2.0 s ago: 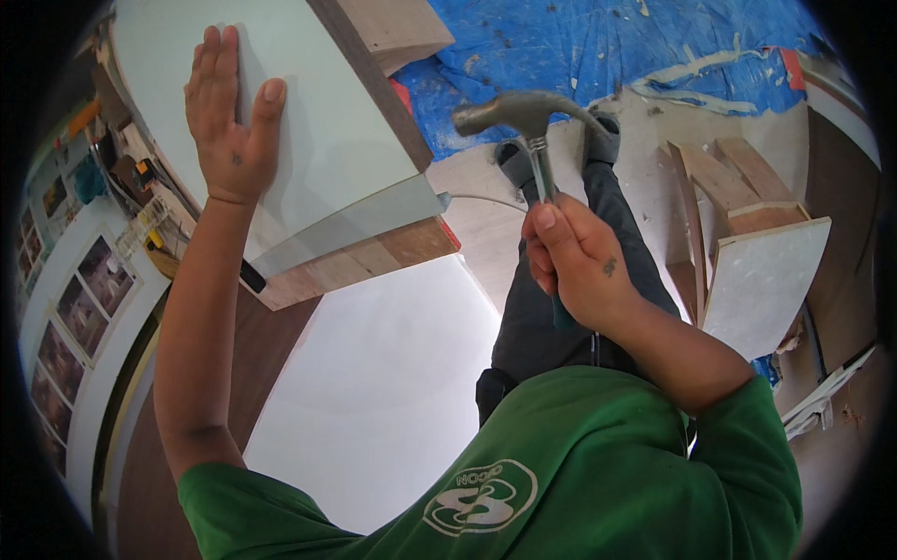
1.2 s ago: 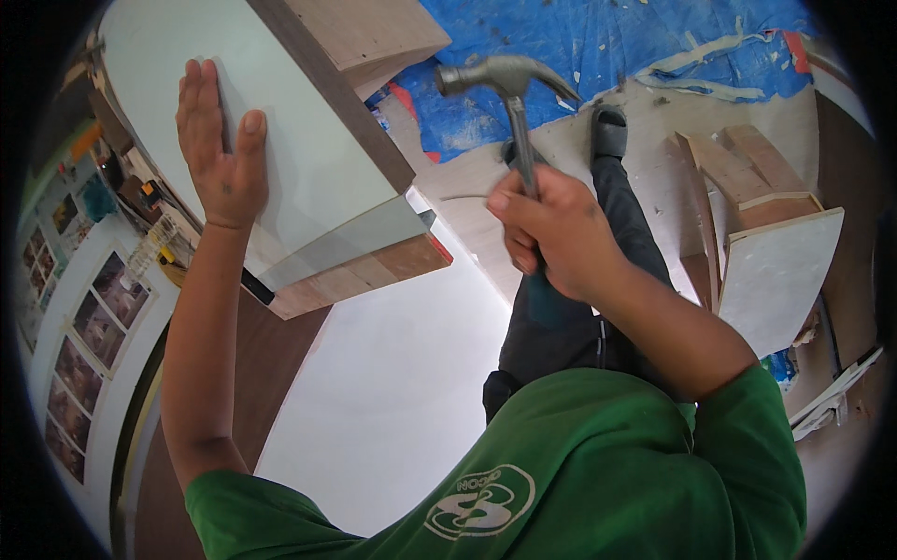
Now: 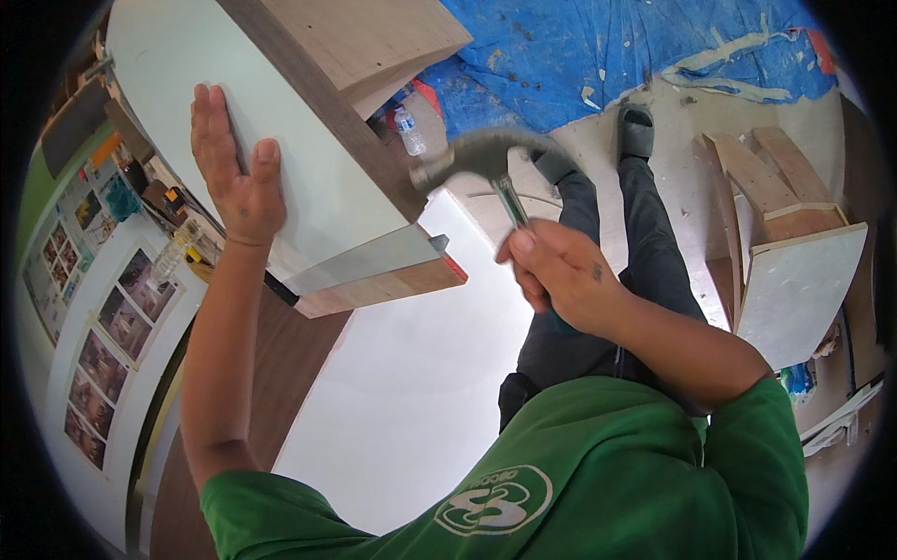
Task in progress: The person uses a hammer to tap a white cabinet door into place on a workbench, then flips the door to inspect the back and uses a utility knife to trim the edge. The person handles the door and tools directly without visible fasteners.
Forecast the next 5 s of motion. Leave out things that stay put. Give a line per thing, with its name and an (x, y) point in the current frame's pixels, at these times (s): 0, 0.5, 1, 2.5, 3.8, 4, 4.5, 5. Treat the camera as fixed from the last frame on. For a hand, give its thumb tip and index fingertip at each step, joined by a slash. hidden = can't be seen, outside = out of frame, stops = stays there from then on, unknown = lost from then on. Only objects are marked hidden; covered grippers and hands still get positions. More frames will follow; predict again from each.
steel claw hammer with teal grip: (514, 210) (534, 223) (517, 233) (561, 216) (537, 217) (538, 165) (349, 8) (378, 76)
left hand: (269, 136)/(219, 87) (272, 137)/(220, 85) (274, 136)/(222, 86) (280, 135)/(225, 87) (286, 125)/(223, 82) (284, 127)/(221, 85) (255, 123)/(213, 88) (253, 123)/(211, 87)
right hand: (512, 236)/(505, 266) (525, 247)/(536, 278) (513, 258)/(527, 285) (541, 244)/(532, 270) (524, 252)/(515, 266) (546, 189)/(522, 202) outside/(402, 58) (371, 89)/(452, 122)

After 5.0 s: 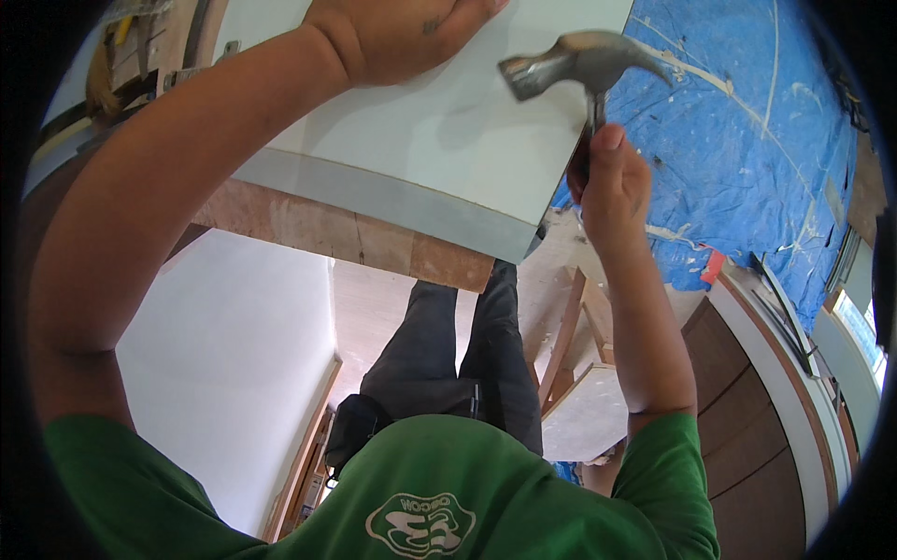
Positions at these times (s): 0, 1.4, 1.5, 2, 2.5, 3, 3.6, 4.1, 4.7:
steel claw hammer with teal grip: (596, 109) (569, 154) (589, 112) outside (552, 167) (551, 140) outside hidden outside
left hand: outside (489, 3)/outside (493, 6)/outside (483, 2)/outside (485, 7)/outside outside outside outside outside
right hand: (608, 122)/(574, 174) (576, 156)/(570, 191) (602, 113)/(587, 156) outside/(613, 49) (565, 172)/(561, 210) (560, 143)/(565, 171) outside unknown

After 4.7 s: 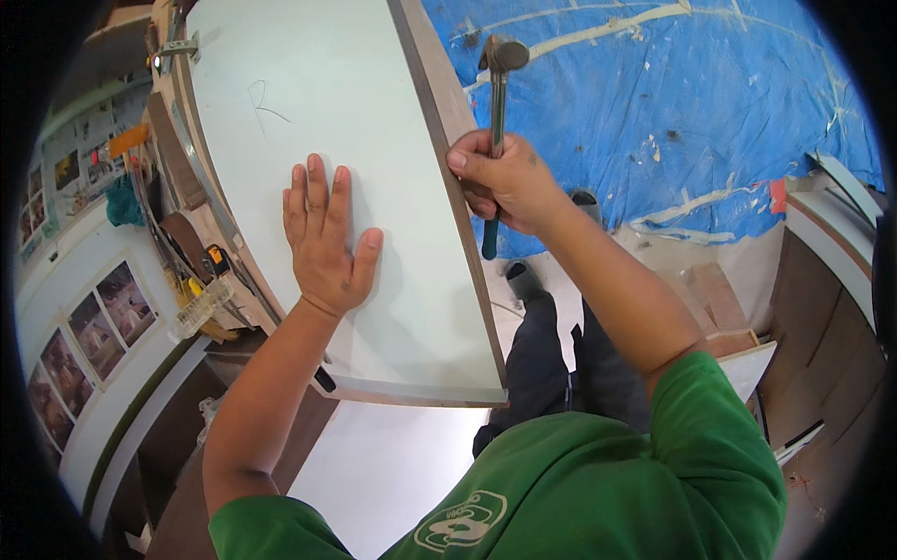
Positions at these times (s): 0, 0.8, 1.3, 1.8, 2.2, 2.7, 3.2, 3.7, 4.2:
steel claw hammer with teal grip: (498, 126) (498, 338) (489, 377) (481, 370) (460, 278) (488, 322) (528, 330) (524, 360) (512, 335)
left hand: (372, 228)/(342, 168) (359, 222)/(336, 163) (347, 219)/(328, 159) (348, 222)/(334, 160) (349, 220)/(335, 161) (352, 215)/(343, 157) (381, 219)/(351, 156) (483, 332)/(439, 222) (481, 331)/(439, 223)
right hand: (451, 150)/(452, 162) (514, 332)/(515, 347) (493, 387)/(501, 371) (482, 373)/(493, 361) (474, 284)/(473, 294) (479, 369)/(481, 351) (546, 330)/(525, 346) (533, 363)/(539, 355) (527, 337)/(517, 335)

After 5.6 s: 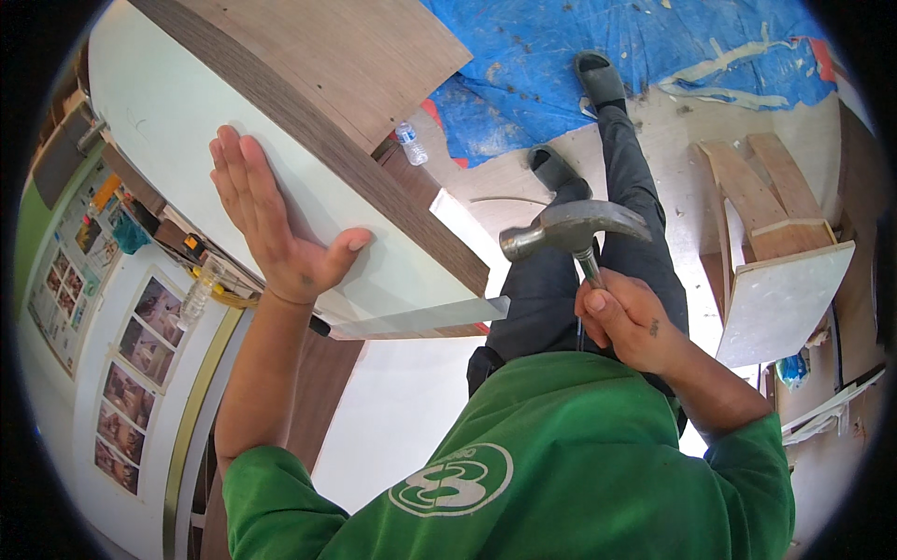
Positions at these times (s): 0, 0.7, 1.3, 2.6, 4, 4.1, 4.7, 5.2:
steel claw hammer with teal grip: (589, 266) (567, 276) (559, 281) (570, 225) (294, 97) (272, 75) (192, 10) (200, 25)
right hand: (591, 295)/(583, 317) (565, 303)/(566, 318) (556, 308)/(564, 322) (578, 258)/(562, 269) (294, 87)/(344, 115) (270, 66)/(319, 97) (188, 5)/(224, 32) (196, 19)/(239, 40)

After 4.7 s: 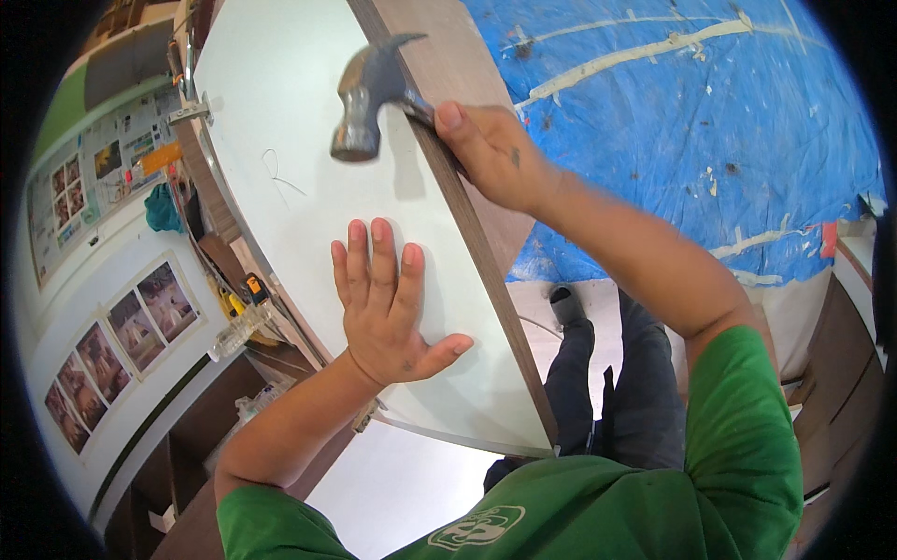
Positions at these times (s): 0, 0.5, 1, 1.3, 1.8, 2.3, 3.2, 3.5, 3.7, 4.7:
steel claw hammer with teal grip: (418, 108) (424, 141) (523, 322) (552, 355) (698, 279) (558, 137) (354, 35) outside outside outside
right hand: (432, 114)/(432, 156) (438, 146)/(449, 185) (533, 329)/(542, 341) (565, 366)/(559, 374) (693, 313)/(657, 299) (575, 156)/(564, 192) (361, 25)/(393, 56) outside/(354, 9) outside outside

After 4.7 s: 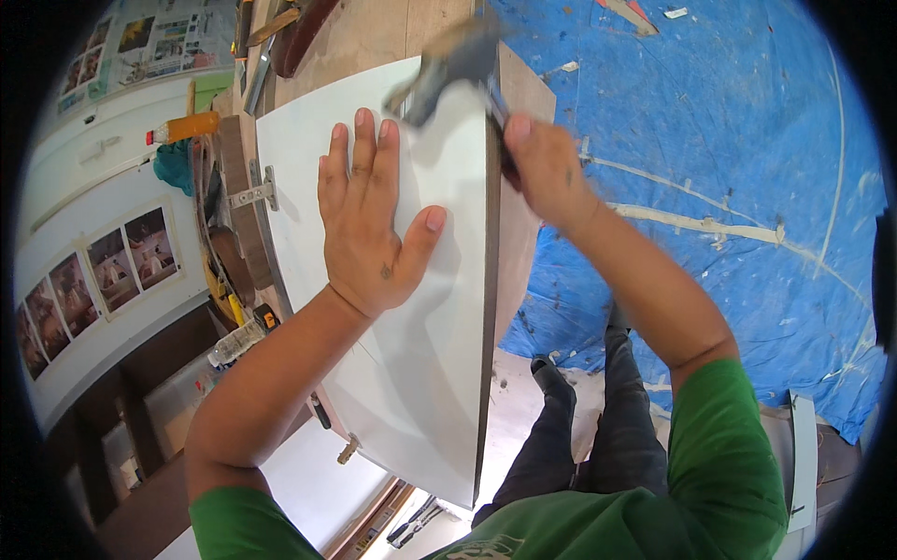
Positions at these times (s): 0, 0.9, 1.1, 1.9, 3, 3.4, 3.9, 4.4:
steel claw hammer with teal grip: (495, 104) (477, 363) (480, 303) (598, 350) (729, 402) (709, 423) (736, 448) (755, 429)
left hand: (438, 209)/(388, 122) (426, 203)/(382, 124) (424, 199)/(379, 121) (466, 228)/(449, 139) (490, 539)/(482, 514) (521, 526)/(514, 506) outside unknown
right hand: (501, 125)/(500, 167) (485, 365)/(498, 367) (490, 314)/(493, 325) (601, 364)/(588, 388) (727, 409)/(735, 424) (710, 434)/(729, 441) (733, 457)/(746, 466) (754, 440)/(766, 447)

